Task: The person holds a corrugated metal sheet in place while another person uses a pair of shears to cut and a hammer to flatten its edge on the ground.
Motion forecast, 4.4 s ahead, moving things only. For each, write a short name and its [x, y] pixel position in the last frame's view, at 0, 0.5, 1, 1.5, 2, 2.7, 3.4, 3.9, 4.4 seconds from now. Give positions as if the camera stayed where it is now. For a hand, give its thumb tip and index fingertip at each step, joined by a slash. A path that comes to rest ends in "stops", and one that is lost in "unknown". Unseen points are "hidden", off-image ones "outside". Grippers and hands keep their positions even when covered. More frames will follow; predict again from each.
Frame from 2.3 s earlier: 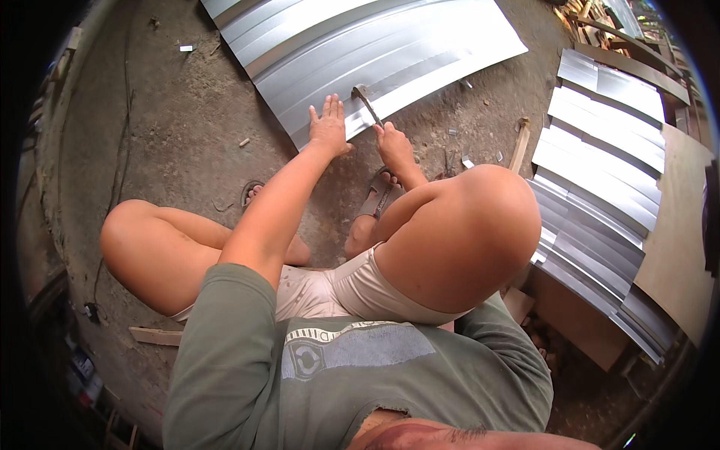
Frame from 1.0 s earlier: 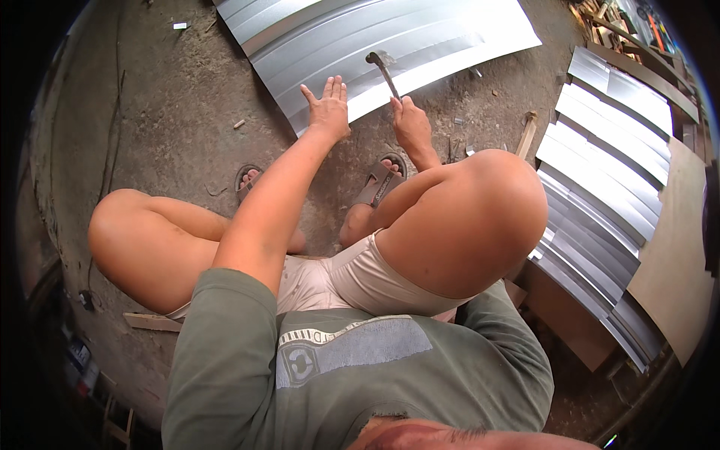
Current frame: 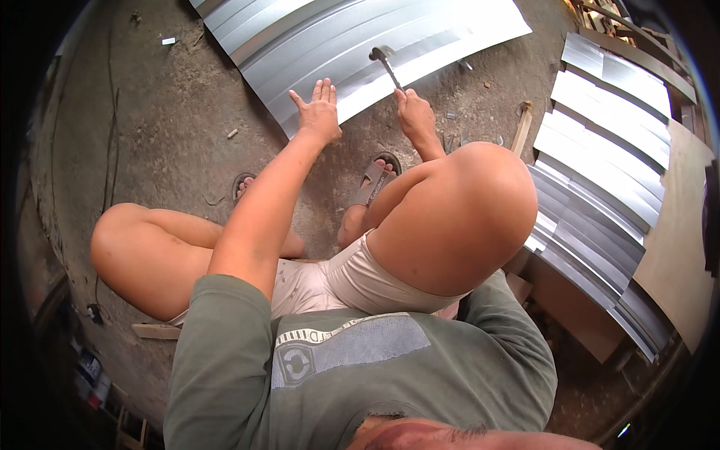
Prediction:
claw hammer: [389, 71] [393, 71] [367, 90] [364, 94] [370, 89] [383, 74] [391, 79] [374, 85] [352, 101]
large corrugated metal sheet: [332, 22] [324, 8] [321, 15] [319, 21] [318, 24] [317, 27] [317, 25] [310, 15] [305, 23]
left hand: [328, 127]/[329, 87] [308, 117]/[306, 91] [309, 138]/[306, 98] [340, 128]/[332, 82] unknown
right hand: [395, 94]/[404, 104] [398, 91]/[405, 103] [374, 106]/[384, 116] [373, 109]/[384, 118] [379, 106]/[390, 115] [388, 97]/[398, 108] [396, 96]/[405, 106] [379, 103]/[389, 112] [361, 115]/[371, 123]

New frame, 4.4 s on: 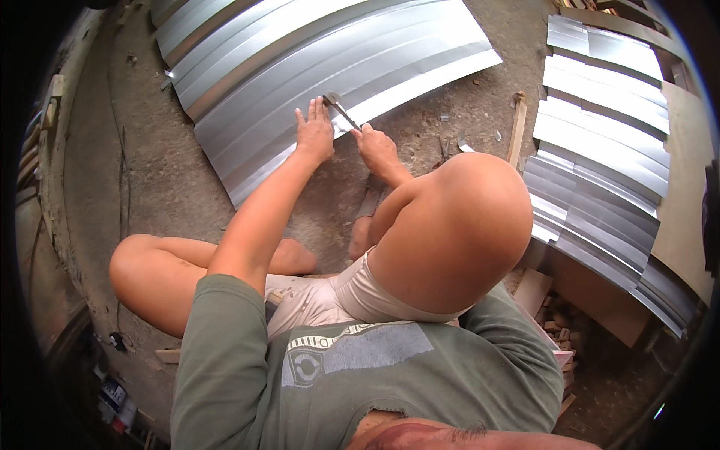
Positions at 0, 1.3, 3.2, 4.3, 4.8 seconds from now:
claw hammer: [345, 116] [379, 89] [376, 95] [438, 78] [421, 38]
large corrugated metal sheet: [290, 47] [291, 56] [291, 56] [285, 41] [282, 30]
left hand: [323, 144]/[322, 104] [327, 146]/[323, 105] [326, 139]/[323, 103] [330, 127]/[339, 102] [290, 111]/[303, 95]
right hand: [356, 129]/[367, 135] [388, 113]/[397, 122] [389, 111]/[399, 120] [413, 90]/[422, 94] [399, 61]/[408, 63]

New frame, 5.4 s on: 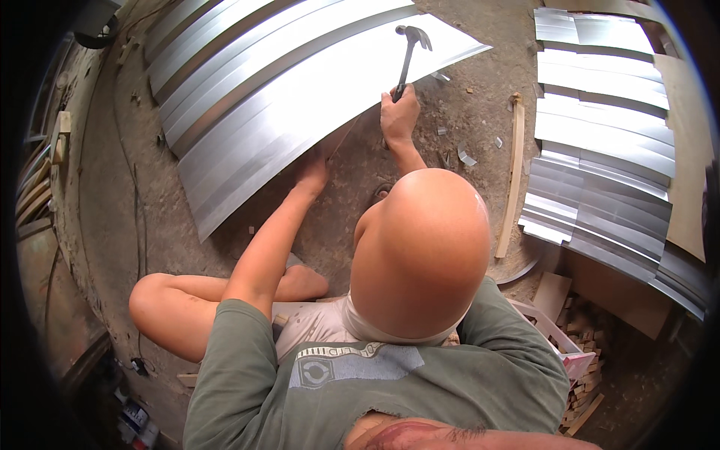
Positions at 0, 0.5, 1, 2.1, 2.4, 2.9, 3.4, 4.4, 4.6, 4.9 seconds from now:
claw hammer: [405, 65] [400, 90] [384, 119] [372, 124] [378, 123] [387, 118] [372, 119] [355, 128] [349, 131] [347, 129]
large corrugated metal sheet: [276, 67] [273, 81] [276, 83] [277, 88] [278, 89] [279, 90] [272, 88] stops
left hand: [330, 163]/[319, 144] [323, 183]/[323, 176] [333, 163]/[334, 125] unknown
right hand: [386, 92]/[393, 91] [382, 121]/[390, 122] [366, 142]/[372, 144] [383, 140]/[394, 144] [387, 139]/[398, 145] [393, 132]/[403, 136] [380, 140]/[391, 142] [365, 142]/[378, 145] stops

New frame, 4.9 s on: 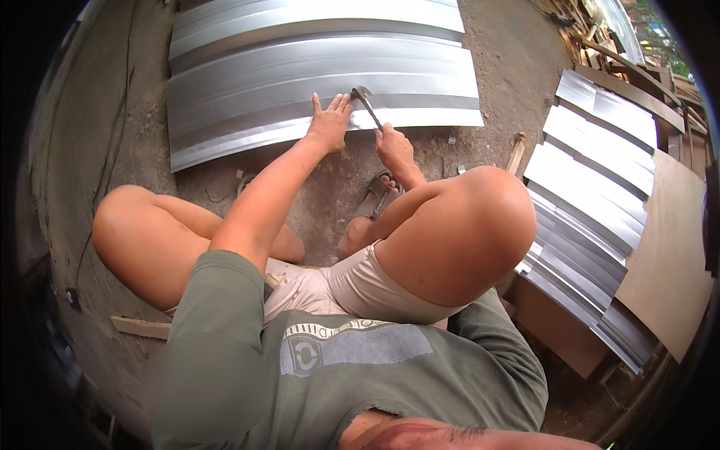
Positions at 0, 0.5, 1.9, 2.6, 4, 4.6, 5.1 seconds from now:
claw hammer: [370, 109] [385, 181] [370, 171] [413, 151] [464, 126] [458, 125] [455, 122]
large corrugated metal sheet: [315, 45] [321, 45] [361, 34] [357, 40] [351, 29] [343, 36] [336, 37]
left hand: [338, 135]/[348, 108] [361, 119]/[364, 108] [348, 110]/[355, 99] [320, 129]/[335, 113] [386, 138]/[411, 112] stops
right hand: [379, 131]/[388, 136] [380, 207]/[381, 210] [373, 191]/[378, 187] [407, 170]/[410, 169] [464, 140]/[462, 148] [457, 140]/[457, 149] [456, 140]/[457, 149]

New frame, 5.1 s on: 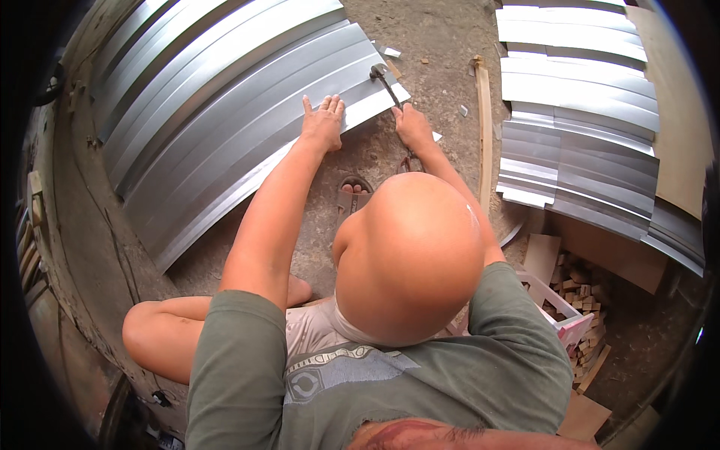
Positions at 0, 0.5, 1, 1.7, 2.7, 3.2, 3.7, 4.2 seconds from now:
claw hammer: [388, 89] [390, 89] [392, 90] [390, 94] [375, 100] [373, 100] [367, 102] [363, 106]
large corrugated metal sheet: [225, 90] [228, 97] [229, 95] [227, 111] stops
left hand: [329, 141]/[342, 102] [326, 138]/[341, 102] [316, 136]/[324, 107] [326, 138]/[323, 116] [327, 136]/[325, 113] stops
right hand: [398, 106]/[407, 113] [396, 109]/[406, 116] [398, 109]/[408, 116] [395, 112]/[405, 118] [386, 120]/[398, 126] [384, 122]/[396, 127] [378, 126]/[391, 131] [373, 129]/[385, 133]

